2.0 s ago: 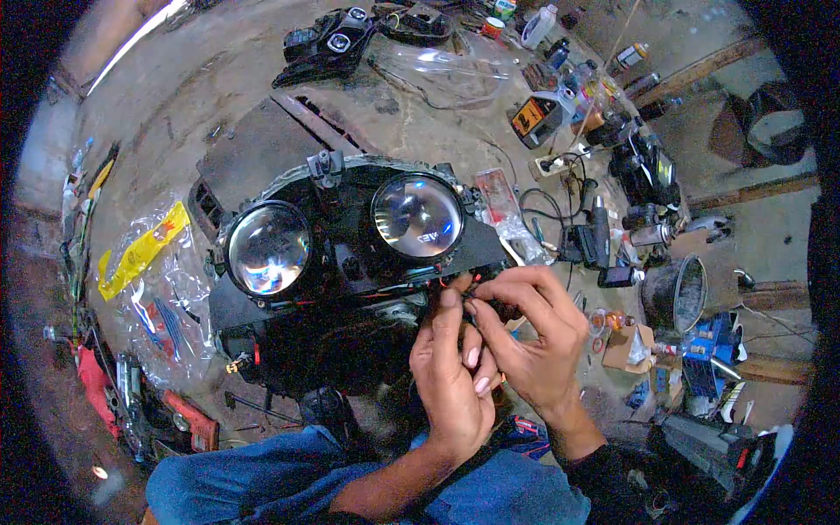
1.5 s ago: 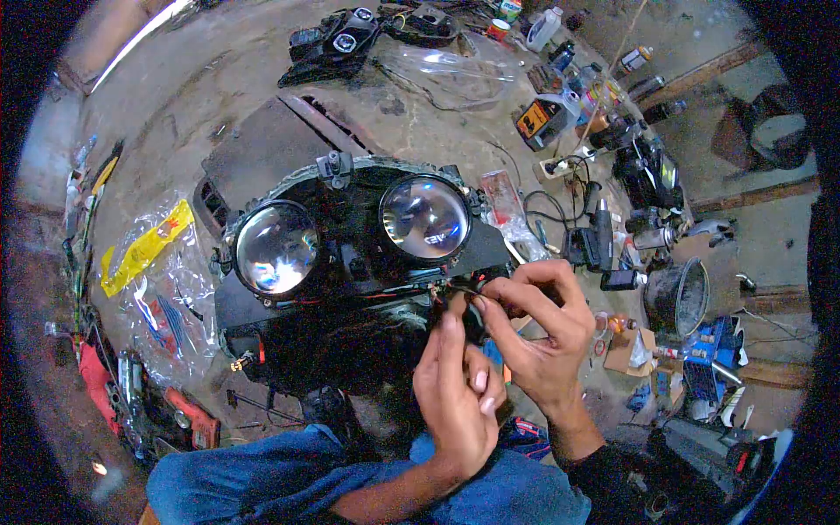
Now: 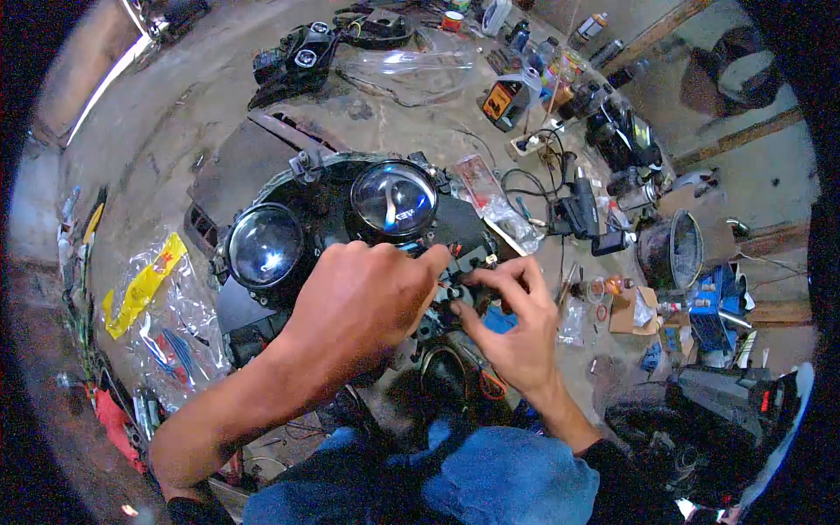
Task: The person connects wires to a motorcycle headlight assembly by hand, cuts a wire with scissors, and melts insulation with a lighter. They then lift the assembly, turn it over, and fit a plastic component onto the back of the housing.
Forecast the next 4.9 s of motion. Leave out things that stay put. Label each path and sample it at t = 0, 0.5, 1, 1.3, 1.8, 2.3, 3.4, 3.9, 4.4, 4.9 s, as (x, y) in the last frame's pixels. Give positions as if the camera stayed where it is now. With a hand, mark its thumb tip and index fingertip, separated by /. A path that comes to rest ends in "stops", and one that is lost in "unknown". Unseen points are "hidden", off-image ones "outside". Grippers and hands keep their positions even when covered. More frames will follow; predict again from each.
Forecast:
right hand: (462, 306)/(475, 277) (460, 292)/(467, 272) (457, 284)/(463, 265) (459, 281)/(467, 263) (454, 286)/(461, 273) (452, 272)/(451, 281) (466, 287)/(460, 263) (463, 282)/(460, 260) (452, 281)/(444, 279) (486, 273)/(481, 246)

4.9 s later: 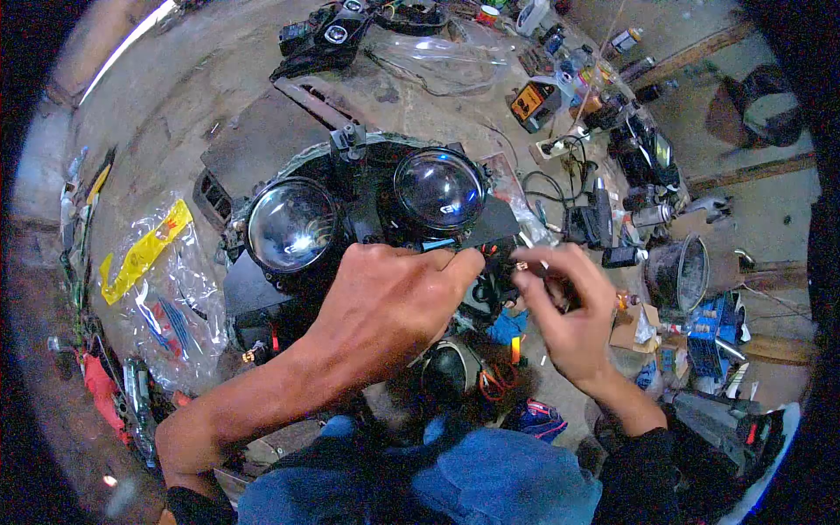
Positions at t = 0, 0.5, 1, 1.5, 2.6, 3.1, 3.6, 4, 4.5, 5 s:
left hand: (450, 286)/(450, 275) (449, 284)/(449, 271) (463, 281)/(453, 271) stops
right hand: (519, 278)/(518, 250) (492, 283)/(489, 263) (503, 269)/(505, 254) (500, 288)/(494, 261) (503, 274)/(501, 254) (490, 280)/(491, 255) (506, 271)/(510, 249) (500, 287)/(492, 259) (492, 271)/(492, 261) (488, 286)/(494, 266)

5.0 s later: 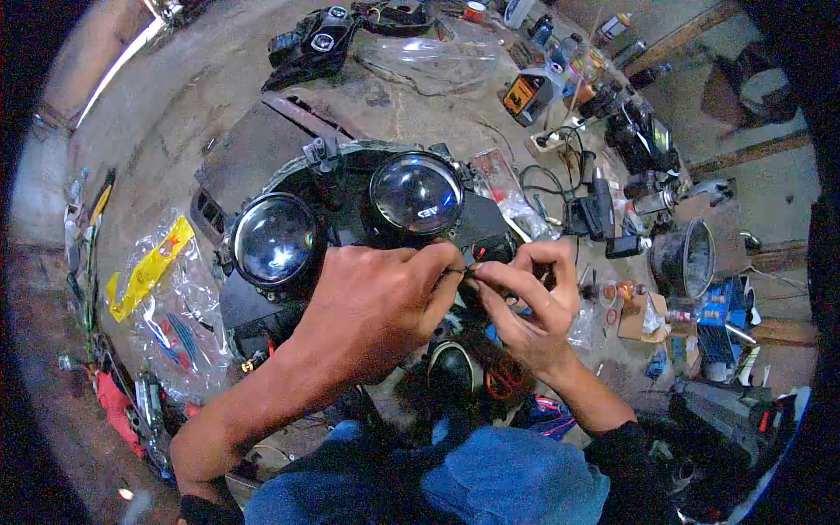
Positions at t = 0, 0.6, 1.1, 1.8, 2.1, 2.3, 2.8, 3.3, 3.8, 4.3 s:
right hand: (479, 287)/(481, 266) (476, 278)/(484, 257) (474, 282)/(484, 259) (477, 275)/(486, 253) (476, 275)/(476, 259) (480, 272)/(482, 261) (477, 273)/(483, 263) (476, 272)/(484, 263) (473, 277)/(483, 267) (476, 279)/(503, 270)

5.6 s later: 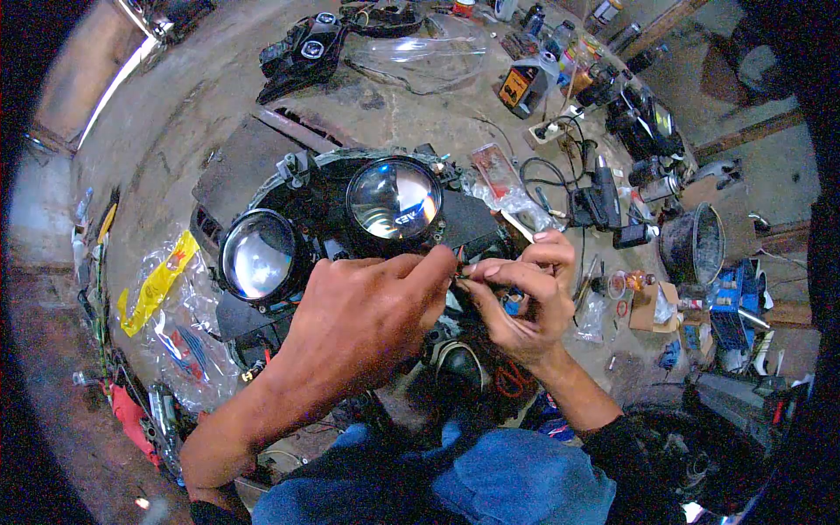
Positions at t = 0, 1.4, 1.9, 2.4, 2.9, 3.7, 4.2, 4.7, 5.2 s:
orange-handled scissors: (511, 377) (504, 387) (549, 366) (508, 291) (521, 290) (489, 331) (491, 330) (495, 333) (511, 348)
left hand: (435, 290)/(429, 280) (446, 288)/(441, 265) stops
right hand: (466, 279)/(494, 270) (506, 388)/(514, 374) (516, 350)/(552, 336) (466, 287)/(494, 288) (472, 281)/(504, 281) (461, 351)/(506, 324) (475, 350)/(506, 328) (480, 349)/(510, 328) (486, 342)/(522, 333)

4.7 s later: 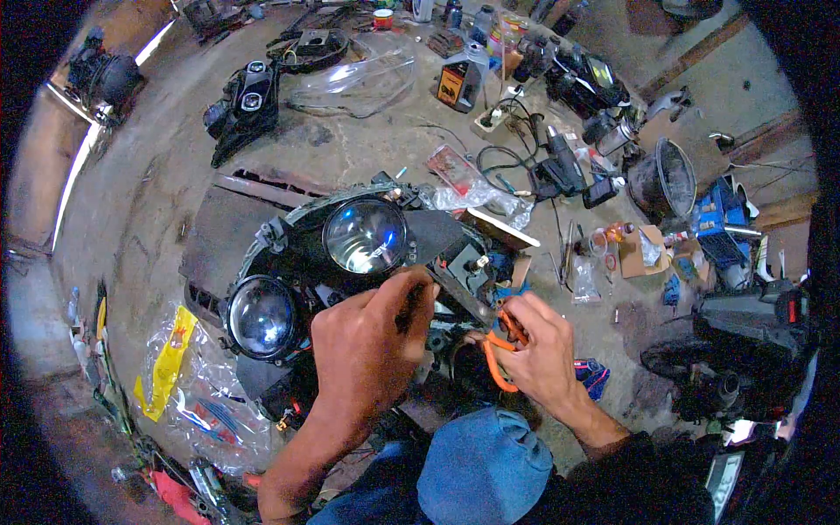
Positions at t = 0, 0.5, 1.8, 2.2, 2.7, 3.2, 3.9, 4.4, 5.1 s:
orange-handled scissors: (488, 324) (506, 333) (540, 369) stops
right hand: (481, 341)/(502, 315) (483, 334)/(514, 316) (461, 294)/(454, 277) (464, 284)/(465, 268) (457, 296)/(460, 267) (456, 305)/(458, 276) (456, 296)/(459, 272) (461, 302)/(461, 277) (456, 290)/(460, 266)

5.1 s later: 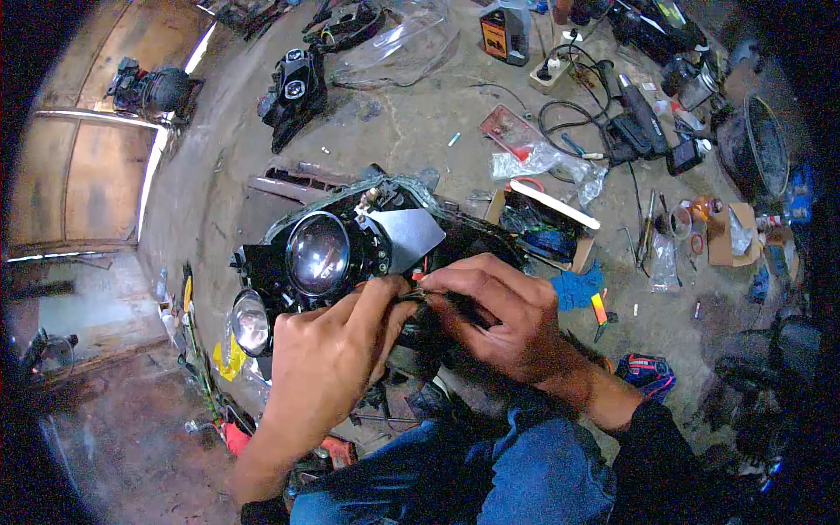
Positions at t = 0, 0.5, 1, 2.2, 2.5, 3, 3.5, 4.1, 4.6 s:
yellow-orange lighter: (600, 308) (600, 308) (600, 308) (600, 308) (600, 307) (600, 306) (528, 380) (447, 393) (435, 374)
left hand: (402, 307)/(392, 292) (391, 307)/(384, 299) (390, 304)/(383, 296) (384, 304)/(379, 298) (373, 338)/(375, 302) outside/(258, 491) (256, 503)/(257, 474) (246, 485)/(248, 460) (246, 479)/(249, 455)
right hand: (434, 305)/(432, 281) (424, 315)/(419, 287) (422, 311)/(425, 284) (424, 308)/(425, 283) (603, 287)/(611, 279) (603, 307)/(610, 301) (511, 389)/(555, 331) (433, 384)/(429, 336) (418, 364)/(429, 326)

